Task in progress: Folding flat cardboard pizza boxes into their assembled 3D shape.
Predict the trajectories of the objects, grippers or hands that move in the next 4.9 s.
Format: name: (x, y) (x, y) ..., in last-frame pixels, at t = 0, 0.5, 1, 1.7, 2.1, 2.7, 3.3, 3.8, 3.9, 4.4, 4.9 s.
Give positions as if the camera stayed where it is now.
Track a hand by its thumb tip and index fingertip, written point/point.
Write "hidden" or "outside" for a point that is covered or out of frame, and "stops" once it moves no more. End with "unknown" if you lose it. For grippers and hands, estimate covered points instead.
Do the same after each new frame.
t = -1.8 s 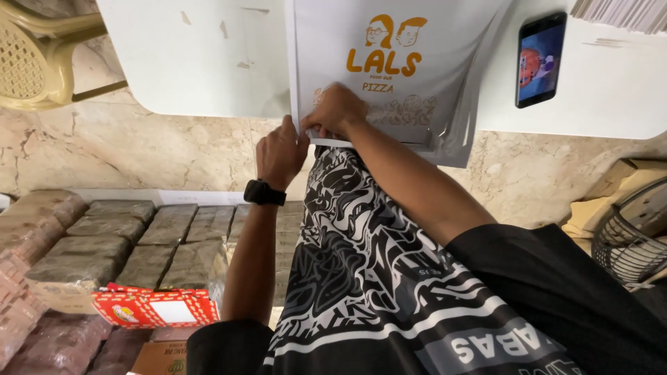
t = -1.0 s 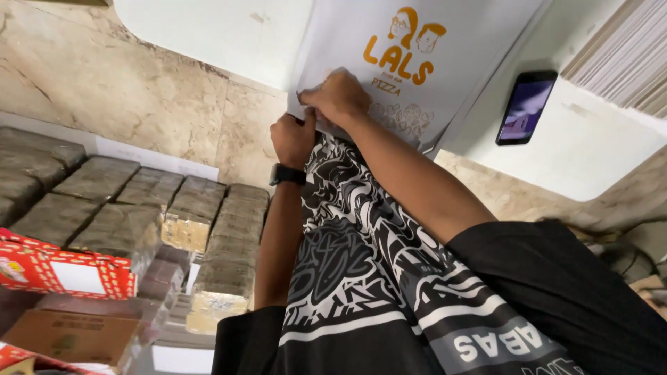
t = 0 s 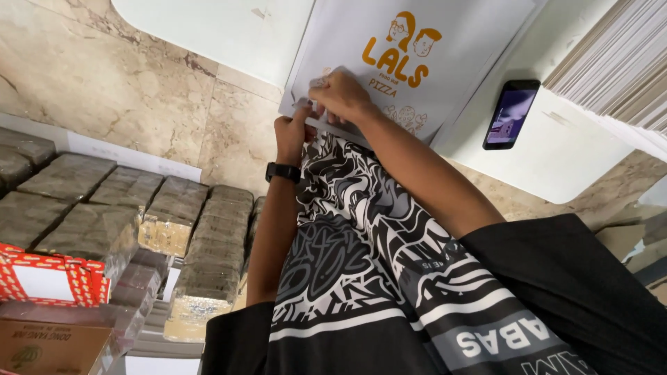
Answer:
white LALS pizza box blanks with notched corners: (399, 54) (400, 56) (400, 53) (592, 71) (495, 147) (426, 47) (419, 40) (415, 47) (420, 37) (421, 39) (427, 43)
left hand: (312, 106)/(317, 122) (322, 118)/(316, 137) (318, 106)/(313, 111) (475, 217)/(431, 221) outside (487, 20)/outside (425, 136)/(464, 61) (417, 134)/(452, 62) (417, 118)/(442, 74) (313, 61)/(298, 58) (328, 73)/(308, 75)
right hand: (305, 100)/(321, 115) (298, 99)/(312, 104) (339, 72)/(343, 87) (615, 98)/outside (465, 167)/(450, 158) (415, 147)/(407, 147) (412, 149)/(406, 158) (416, 164)/(409, 168) (422, 158)/(413, 159) (384, 105)/(383, 106) (318, 96)/(338, 104)

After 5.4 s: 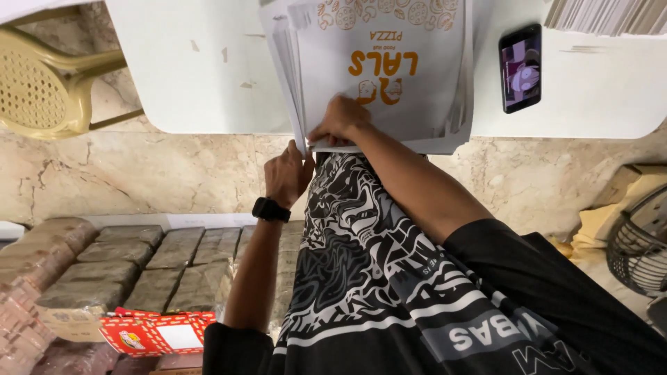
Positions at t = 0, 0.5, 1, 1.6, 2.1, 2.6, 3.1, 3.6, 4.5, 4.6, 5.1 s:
left hand: (312, 152)/(301, 152) (320, 145)/(309, 151) (318, 146)/(318, 164) (318, 138)/(329, 154) (322, 139)/(325, 153) (324, 141)/(329, 155) (321, 144)/(324, 157) (326, 147)/(333, 154) (324, 146)/(335, 154) (323, 144)/(335, 153) (307, 146)/(301, 155)
right hand: (310, 136)/(328, 139) (308, 135)/(328, 142) (318, 130)/(330, 127) (330, 139)/(344, 144) (312, 135)/(333, 143) (314, 136)/(329, 142) (313, 135)/(328, 140) (329, 120)/(341, 126) (443, 160)/(450, 140) stops

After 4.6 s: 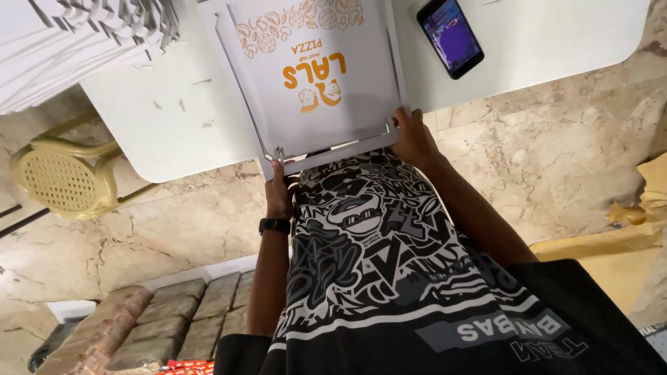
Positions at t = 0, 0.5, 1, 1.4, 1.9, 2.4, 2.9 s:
left hand: (274, 159)/(294, 166) (269, 166)/(270, 177) (225, 25)/outside (212, 13)/outside (214, 13)/outside (221, 18)/outside (222, 21)/outside
right hand: (394, 144)/(394, 123) (400, 145)/(399, 123) (407, 137)/(398, 116) (404, 135)/(399, 117) (407, 135)/(400, 120) (407, 141)/(401, 120) (409, 142)/(400, 117)

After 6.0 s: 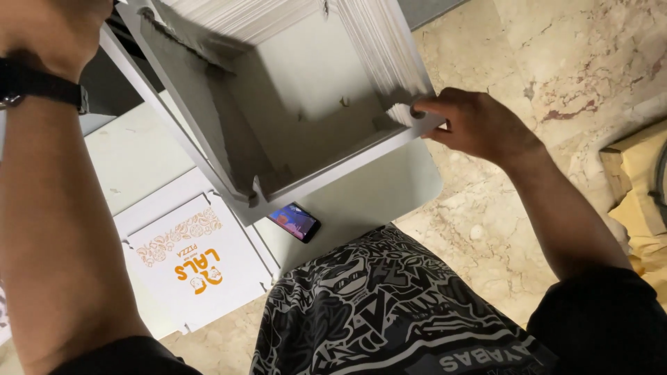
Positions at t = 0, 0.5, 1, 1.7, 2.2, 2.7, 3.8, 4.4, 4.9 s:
white LALS pizza box blanks with notched corners: (195, 261) (195, 261) (195, 261) (195, 261) (204, 263) (153, 301) outside outside outside
white cardboard border offcut frames: (276, 89) (282, 90) (287, 92) (314, 80) (322, 80) stops
right hand: (427, 132)/(407, 105) (422, 141)/(411, 113) (425, 143)/(413, 114) (430, 155)/(426, 106) (467, 194)/(464, 184) (426, 242)/(426, 234) (271, 287)/(280, 282) outside outside

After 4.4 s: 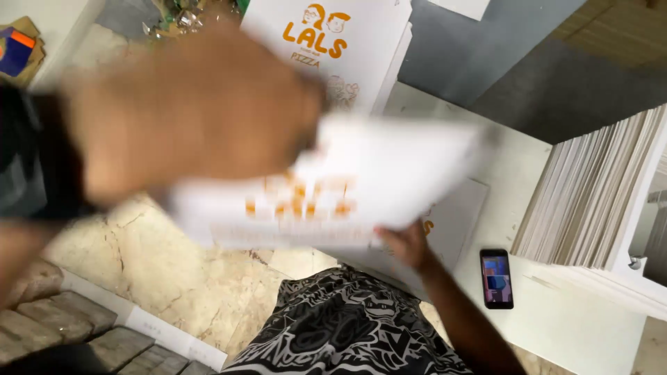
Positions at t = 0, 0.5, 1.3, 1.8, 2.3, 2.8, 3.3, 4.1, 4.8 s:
white LALS pizza box blanks with notched corners: (323, 182) (317, 40) hidden hidden hidden hidden hidden hidden hidden
square white LALS pizza box sheets: (448, 224) (448, 224) (408, 231) (408, 232) (408, 238) (406, 239) (415, 243) (417, 246) (408, 237)
left hand: (312, 173)/(291, 170) (349, 198)/(351, 198) (351, 272)/(330, 260) (375, 278)/(371, 286) (378, 281)/(377, 297) (425, 297)/(430, 269) (421, 297)/(430, 249) (417, 318)/(434, 259) (329, 264)/(316, 243)
right hand: (376, 225)/(377, 201) (360, 76)/(366, 98) (439, 301)/(455, 295) (394, 285)/(413, 243) (400, 287)/(416, 256) (421, 310)/(415, 317) (415, 315)/(414, 324) (425, 309)/(413, 316) (435, 324)/(444, 326)

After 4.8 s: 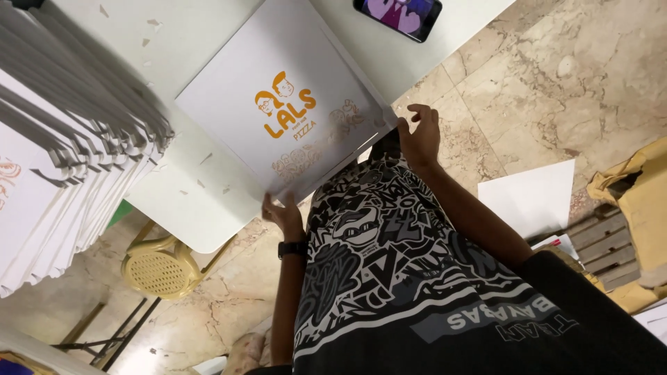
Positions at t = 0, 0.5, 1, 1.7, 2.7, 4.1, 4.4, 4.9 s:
left hand: (291, 191)/(265, 194) (284, 172)/(284, 187) (281, 177)/(283, 189) (307, 187)/(310, 194) (307, 188)/(309, 187) (305, 197)/(302, 201) (305, 197)/(302, 198) (305, 187)/(303, 197)
right hand: (399, 120)/(407, 109) (290, 189)/(307, 183) (289, 185)/(302, 180) (291, 183)/(299, 181) (296, 190)/(310, 181) (298, 184)/(305, 181) (297, 183)/(303, 181) (292, 185)/(301, 182)

